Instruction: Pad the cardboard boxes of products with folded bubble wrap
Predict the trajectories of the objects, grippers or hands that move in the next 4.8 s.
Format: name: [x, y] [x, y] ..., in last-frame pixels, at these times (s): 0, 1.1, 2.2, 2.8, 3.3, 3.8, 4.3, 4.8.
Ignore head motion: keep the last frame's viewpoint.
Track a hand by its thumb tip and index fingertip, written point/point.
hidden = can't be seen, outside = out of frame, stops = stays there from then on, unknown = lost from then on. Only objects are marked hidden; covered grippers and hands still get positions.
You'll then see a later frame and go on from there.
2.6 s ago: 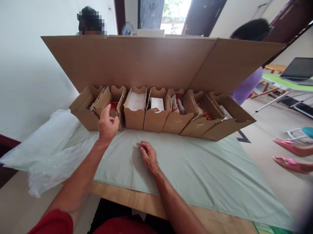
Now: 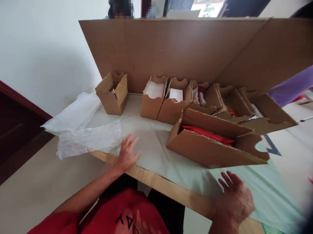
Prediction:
crinkled translucent cushioning wrap: [89, 139] [142, 152] [148, 150] [146, 149] [148, 153] [150, 152] [151, 146] [149, 143]
left hand: [138, 150]/[139, 138] [146, 171]/[155, 168] [141, 154]/[139, 158] [135, 157]/[132, 144] [139, 158]/[144, 157] [144, 147]/[143, 152] [150, 139]/[146, 143] [148, 139]/[143, 144]

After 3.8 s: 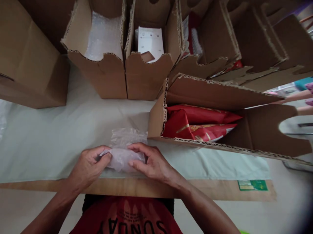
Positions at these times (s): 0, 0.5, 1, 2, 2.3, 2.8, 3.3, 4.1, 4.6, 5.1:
crinkled translucent cushioning wrap: [125, 153] [123, 146] [119, 145] [122, 177] [114, 180] [115, 199] [114, 204] [118, 198] [130, 200] [148, 228]
left hand: [111, 154]/[113, 158] [116, 141]/[114, 146] [115, 140]/[109, 148] [118, 195]/[122, 164] [114, 199]/[114, 168] outside/[115, 187] outside/[124, 203] [117, 202]/[119, 171] [135, 208]/[127, 162] [149, 219]/[148, 179]
right hand: [129, 162]/[125, 152] [135, 145]/[132, 145] [121, 156]/[119, 137] [121, 181]/[128, 160] [119, 209]/[122, 185] outside outside/[112, 220] [125, 210]/[129, 181] [122, 220]/[126, 184] [143, 220]/[143, 197]

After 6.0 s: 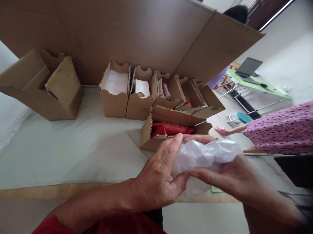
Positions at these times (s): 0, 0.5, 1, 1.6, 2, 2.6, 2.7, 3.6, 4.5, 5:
cardboard box of red packets: [174, 128] [178, 136] [173, 128] [173, 129] [173, 129] [176, 130] [175, 130] [168, 129] [156, 135] [111, 147]
crinkled translucent cushioning wrap: [204, 157] [173, 122] [153, 120] [153, 124] [156, 129] [155, 132] [158, 129] [153, 123] [131, 125] [78, 153]
left hand: [189, 175]/[184, 134] [154, 143]/[161, 141] [157, 146]/[164, 145] [157, 146]/[164, 148] [157, 145]/[164, 147] stops
right hand: [190, 168]/[187, 139] [168, 124]/[172, 110] [150, 125]/[150, 124] [153, 130]/[157, 131] [158, 129]/[156, 123] [154, 128]/[152, 125] [159, 128]/[155, 127] [205, 145]/[201, 130] [221, 172]/[205, 140] [150, 152]/[145, 133]

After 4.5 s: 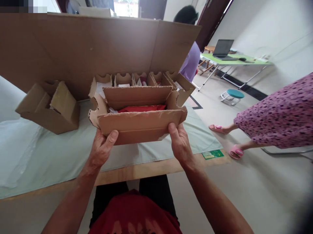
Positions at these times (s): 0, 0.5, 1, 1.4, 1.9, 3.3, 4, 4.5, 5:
cardboard box of red packets: [138, 118] [108, 136] [73, 133] [77, 122] hidden [81, 100] stops
cardboard box of pale packets: [50, 109] [50, 109] [50, 109] [50, 109] [50, 109] [34, 149] [135, 115] [132, 114] [132, 114]
crinkled translucent cushioning wrap: [113, 110] [85, 142] [65, 152] [81, 129] hidden hidden hidden hidden hidden
left hand: [119, 133]/[117, 121] [93, 158]/[91, 151] [94, 164]/[66, 155] [102, 147]/[79, 139] unknown
right hand: [175, 124]/[170, 111] [135, 129]/[132, 121] [88, 113]/[92, 109] [94, 124]/[93, 120] [112, 137]/[110, 138] [72, 141]/[73, 122] [143, 134]/[149, 122] [144, 137]/[153, 130] [139, 141]/[141, 139]

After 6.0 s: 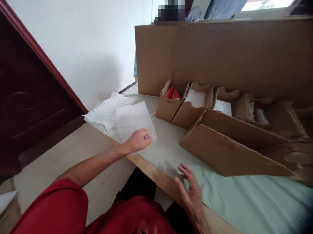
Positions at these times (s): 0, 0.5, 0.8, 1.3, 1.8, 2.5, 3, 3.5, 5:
clear bubble wrap sheet: [135, 122] [181, 172] [200, 188] [195, 187] [218, 195] [208, 187] [200, 182] [206, 184] [200, 184]
left hand: [151, 139]/[150, 140] [175, 170]/[180, 167] [161, 174]/[166, 167] [155, 177]/[165, 167] [163, 167]/[162, 168] [166, 156]/[163, 154] [206, 214]/[221, 204] [205, 211]/[216, 201] [171, 173]/[172, 160]
right hand: [177, 178]/[177, 169] [210, 193]/[206, 188] [254, 211]/[251, 205] outside outside [255, 232]/[259, 233] [254, 230]/[260, 228] [205, 196]/[209, 183] outside/[241, 230]

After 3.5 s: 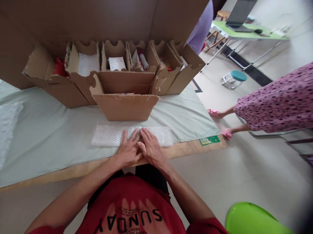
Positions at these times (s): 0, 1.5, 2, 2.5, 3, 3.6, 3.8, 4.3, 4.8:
clear bubble wrap sheet: [132, 136] [131, 136] [126, 143] [94, 139] [87, 144] [91, 134] [92, 132] stops
left hand: [143, 150]/[147, 138] [113, 147]/[110, 135] [93, 138]/[101, 135] [70, 133]/[80, 120] [88, 167]/[95, 161] [83, 151]/[87, 150] [82, 145]/[86, 146] [84, 147]/[82, 137] [85, 145]/[85, 136]
right hand: [138, 142]/[139, 130] [167, 145]/[162, 141] [162, 160]/[156, 160] [92, 180]/[95, 180] [90, 194]/[88, 170] [98, 144]/[99, 141] [99, 140]/[101, 136] [100, 138]/[102, 127] [101, 150]/[97, 149]

